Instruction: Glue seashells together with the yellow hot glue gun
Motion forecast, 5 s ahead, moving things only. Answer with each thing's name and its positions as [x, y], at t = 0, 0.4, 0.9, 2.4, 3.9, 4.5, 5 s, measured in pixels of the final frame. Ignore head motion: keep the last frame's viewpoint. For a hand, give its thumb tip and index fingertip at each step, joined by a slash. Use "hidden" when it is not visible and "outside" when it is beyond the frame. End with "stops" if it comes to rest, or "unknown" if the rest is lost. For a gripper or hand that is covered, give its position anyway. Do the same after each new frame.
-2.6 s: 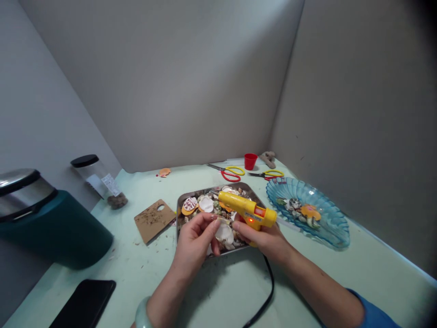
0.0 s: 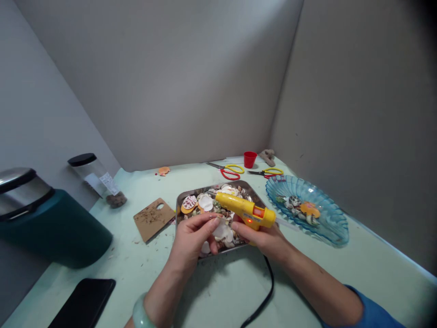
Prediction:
white speckled seashell: [221, 228] [221, 228] [223, 223] [219, 227] [221, 225] [198, 224] [200, 224]
left hand: [221, 219]/[222, 219] [220, 219]/[222, 219] [222, 218]/[221, 215] [217, 214]/[221, 221] [220, 215]/[216, 218] [207, 214]/[216, 218] [202, 206]/[217, 214]

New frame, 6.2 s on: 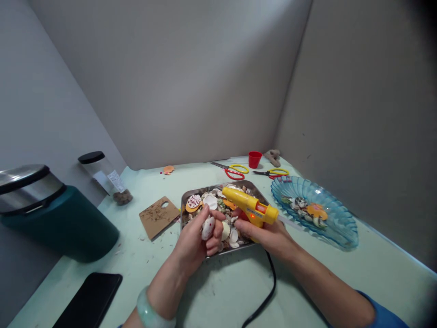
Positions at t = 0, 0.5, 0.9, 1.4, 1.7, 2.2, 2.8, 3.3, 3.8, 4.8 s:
yellow hot glue gun: [251, 205] [250, 205] [242, 207] [240, 209] [244, 209] [248, 207] [247, 206] [247, 207] [251, 200] [249, 205]
white speckled seashell: [208, 228] [214, 223] [232, 236] [228, 233] [221, 225] [222, 220] [222, 220] [229, 229] [223, 225] [220, 225]
left hand: [211, 203]/[222, 220] [224, 212]/[229, 215] [240, 236]/[240, 216] [238, 232]/[235, 218] [235, 224]/[224, 226] [232, 220]/[224, 206] [231, 224]/[227, 203] [235, 234]/[238, 219] [222, 213]/[228, 223] [234, 222]/[228, 233]

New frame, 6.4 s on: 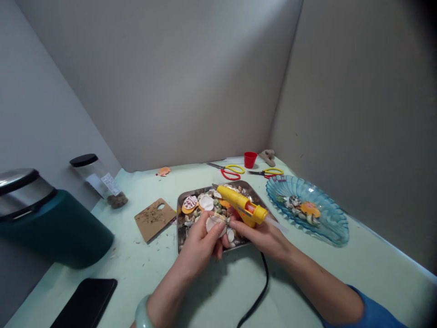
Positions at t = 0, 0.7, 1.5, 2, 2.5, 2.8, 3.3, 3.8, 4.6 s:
yellow hot glue gun: [243, 204] [244, 203] [243, 205] [243, 205] [244, 204] [243, 205] [245, 202] [245, 209] [237, 215]
white speckled seashell: [216, 225] [219, 229] [219, 230] [220, 230] [220, 230] [220, 230] [217, 228] [204, 220] [200, 216]
left hand: [226, 220]/[223, 224] [228, 222]/[226, 227] [228, 222]/[224, 229] [228, 222]/[226, 229] [227, 221]/[228, 228] [226, 221]/[227, 228] [219, 213]/[223, 222] [211, 209]/[208, 214] [206, 209]/[201, 211]
right hand: [231, 221]/[228, 217] [231, 219]/[229, 216] [232, 220]/[228, 216] [231, 220]/[227, 215] [232, 220]/[228, 217] [231, 220]/[229, 218] [232, 216]/[229, 211] [232, 223]/[226, 220] [229, 230]/[225, 235]

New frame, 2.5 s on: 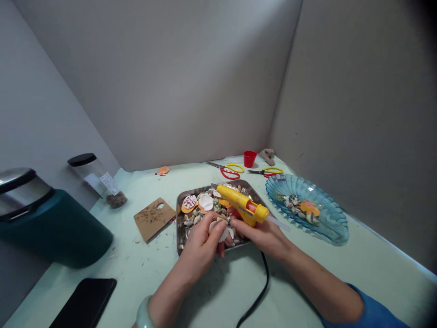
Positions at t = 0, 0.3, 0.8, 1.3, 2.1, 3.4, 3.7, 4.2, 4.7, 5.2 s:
yellow hot glue gun: [244, 203] [243, 204] [244, 201] [244, 208] [237, 214] stops
white speckled seashell: [219, 230] [219, 229] [216, 227] [204, 219] [200, 216] [193, 211] [196, 211] [194, 210] [198, 212] [202, 214]
left hand: [227, 220]/[227, 227] [226, 220]/[226, 227] [218, 213]/[222, 221] [211, 208]/[207, 213] [205, 208]/[200, 210] [201, 206]/[191, 205] [202, 207]/[194, 206] [201, 206]/[192, 206] [204, 207]/[197, 207] [209, 208]/[202, 210]
right hand: [231, 219]/[228, 216] [231, 220]/[228, 218] [232, 216]/[229, 210] [232, 223]/[226, 220] [229, 229]/[225, 235] stops

